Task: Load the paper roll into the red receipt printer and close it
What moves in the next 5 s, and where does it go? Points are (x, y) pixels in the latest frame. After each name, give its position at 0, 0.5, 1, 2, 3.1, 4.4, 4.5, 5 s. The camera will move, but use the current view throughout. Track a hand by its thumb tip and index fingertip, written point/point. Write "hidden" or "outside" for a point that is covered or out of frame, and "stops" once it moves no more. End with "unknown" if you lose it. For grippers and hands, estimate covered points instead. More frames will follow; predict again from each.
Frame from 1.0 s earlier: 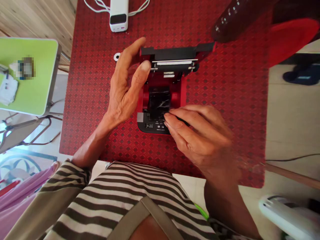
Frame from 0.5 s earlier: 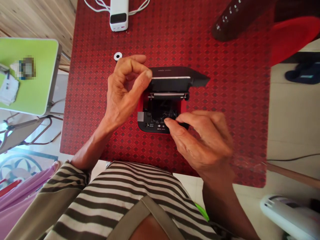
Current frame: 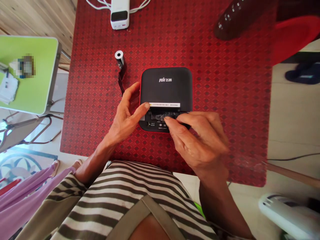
black and red receipt printer lid: (166, 89) (166, 88) (177, 55) stops
black-wrapped paper roll: hidden hidden hidden (161, 101) (161, 99) (203, 96) (208, 96) (268, 72)
left hand: (148, 106)/(144, 83) (148, 105)/(143, 83) (142, 113)/(141, 91) (145, 115)/(141, 94) (143, 117)/(141, 95) stops
right hand: (170, 123)/(162, 122) (168, 125)/(178, 95) (184, 128)/(200, 101) (185, 129)/(206, 107) (158, 90)/(153, 92) (179, 97)/(189, 96) (181, 95)/(196, 93) (241, 74)/(250, 68)

